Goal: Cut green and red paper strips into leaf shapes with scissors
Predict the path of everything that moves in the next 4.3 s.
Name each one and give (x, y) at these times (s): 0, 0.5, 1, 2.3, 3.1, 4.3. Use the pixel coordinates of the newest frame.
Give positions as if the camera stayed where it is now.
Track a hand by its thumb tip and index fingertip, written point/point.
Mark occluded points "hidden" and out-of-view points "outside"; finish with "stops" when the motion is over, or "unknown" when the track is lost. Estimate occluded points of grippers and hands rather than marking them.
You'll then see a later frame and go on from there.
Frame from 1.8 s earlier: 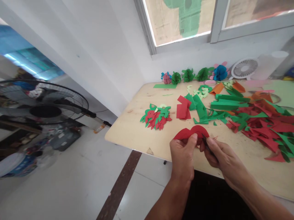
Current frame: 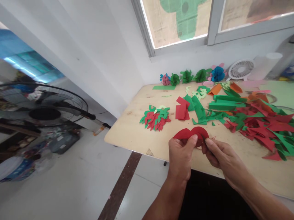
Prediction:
small dark scissors: (205, 143) (205, 143) (205, 143) (204, 142) hidden (220, 139)
curved red paper cutout: (192, 133) (192, 133) (192, 133) (192, 133) (193, 133) (197, 136)
left hand: (197, 134)/(202, 137) (199, 135)/(204, 137) (199, 135)/(203, 137) (198, 136)/(202, 139) (199, 137)/(203, 138) (204, 138)/(205, 137)

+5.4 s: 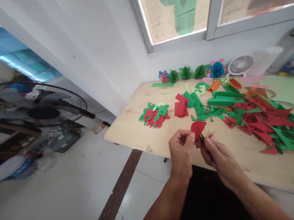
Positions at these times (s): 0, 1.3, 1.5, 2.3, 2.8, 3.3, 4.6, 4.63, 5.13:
curved red paper cutout: (197, 130) (197, 129) (197, 129) (199, 135) (200, 137) (202, 138) stops
left hand: (195, 132)/(194, 137) (195, 133)/(195, 139) (196, 132)/(195, 138) (199, 132)/(195, 138) (201, 134)/(197, 139) (202, 135)/(197, 141) (201, 134)/(200, 140) stops
right hand: (204, 138)/(200, 150) (202, 137)/(198, 148) (202, 137)/(198, 149) (205, 138)/(207, 153) (205, 138)/(210, 154) (206, 139)/(211, 155) (207, 139)/(208, 154) (207, 139)/(208, 154) (206, 138)/(206, 152)

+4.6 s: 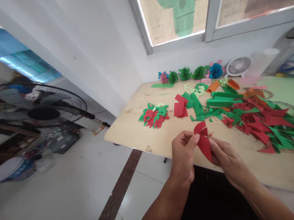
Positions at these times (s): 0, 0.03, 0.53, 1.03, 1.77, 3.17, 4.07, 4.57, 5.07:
small dark scissors: hidden hidden hidden (218, 135) (220, 134) (217, 140) (208, 145) stops
curved red paper cutout: (203, 137) (203, 137) (202, 138) (202, 138) (195, 134) (200, 131) (205, 133) stops
left hand: (199, 134)/(199, 139) (199, 134)/(199, 139) (200, 134)/(199, 140) (199, 135)/(197, 141) (194, 130)/(193, 134) (197, 137)/(196, 139) (199, 135)/(197, 138) stops
right hand: (205, 139)/(207, 153) (205, 139)/(206, 153) (204, 138)/(204, 151) (210, 132)/(207, 136) (207, 135)/(204, 137) (213, 137)/(209, 141) (208, 140)/(203, 153) stops

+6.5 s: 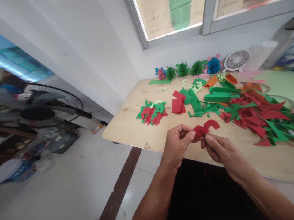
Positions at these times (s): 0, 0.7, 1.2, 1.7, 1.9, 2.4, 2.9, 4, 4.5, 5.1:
small dark scissors: (205, 137) (217, 134) (214, 130) (204, 137) (204, 138) (205, 137) (204, 137) (204, 135) (204, 134) (217, 131)
curved red paper cutout: (203, 130) (202, 125) (202, 130) (195, 123) (196, 123) (199, 123) (198, 123) (199, 123) stops
right hand: (204, 134)/(202, 149) (208, 136)/(206, 141) (201, 133)/(205, 137) (204, 136)/(200, 147) (204, 136)/(201, 147) (205, 135)/(201, 147) (204, 134)/(202, 147) (204, 134)/(204, 147) (204, 134)/(204, 147) (206, 131)/(204, 132)

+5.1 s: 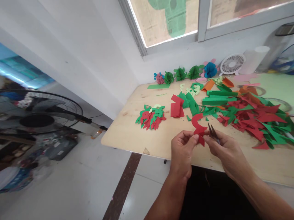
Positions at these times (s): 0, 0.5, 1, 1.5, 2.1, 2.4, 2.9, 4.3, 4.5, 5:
small dark scissors: (215, 136) (212, 134) (222, 128) (227, 126) (224, 126) (223, 128) (221, 129) (223, 126) (224, 120) (226, 123)
curved red paper cutout: (199, 128) (192, 127) (146, 116) hidden hidden hidden hidden hidden hidden hidden
rectangular red paper strip: (177, 99) (177, 99) (177, 99) (177, 99) (177, 99) (179, 99) (181, 102) (193, 103) (204, 115) (200, 117)
stack of red paper rectangles: (176, 110) (176, 110) (176, 110) (176, 110) (179, 109) (182, 112) (194, 111) stops
thin red paper offcut: hidden hidden (198, 142) (212, 129) (207, 131) (207, 131) (207, 131) (207, 131) hidden hidden
left hand: (199, 135)/(197, 138) (193, 128)/(192, 133) (157, 121)/(155, 117) (201, 135)/(204, 134) (175, 110)/(171, 109) (181, 110)/(176, 108) (177, 105)/(176, 101) (186, 102)/(187, 103) (195, 111)/(196, 111) (201, 121)/(193, 113)
right hand: (204, 136)/(202, 137) (201, 135)/(203, 140) (212, 125)/(211, 122) (218, 122)/(216, 120) (216, 123)/(213, 121) (215, 124)/(212, 124) (213, 126)/(209, 124) (214, 123)/(211, 122) (215, 119)/(209, 120) (212, 121)/(213, 126)

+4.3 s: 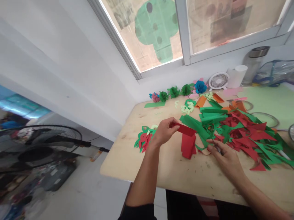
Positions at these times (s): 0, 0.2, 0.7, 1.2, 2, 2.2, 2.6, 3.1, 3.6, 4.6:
small dark scissors: (218, 149) (216, 144) (218, 151) (214, 155) (208, 169) (208, 170) (205, 166) (205, 166) (203, 164) (201, 162)
rectangular red paper strip: (185, 130) (196, 144) (192, 149) (187, 153) (180, 151) (182, 152) (181, 152) (181, 153) stops
left hand: (179, 127)/(180, 128) (188, 140)/(189, 139) (193, 152)/(186, 140) (195, 155)/(196, 156) (187, 150)/(192, 154) (188, 150)/(194, 154) (188, 149)/(195, 157) (187, 150)/(194, 157) (189, 151)/(192, 156) (194, 154)/(197, 157)
right hand: (209, 146)/(207, 143) (208, 145)/(204, 143) (204, 151)/(207, 153) (202, 155)/(211, 163) (205, 161)/(200, 169) (205, 159)/(200, 170) (204, 157)/(201, 169) (203, 157)/(202, 170) (202, 159)/(199, 170) (200, 158)/(200, 172)

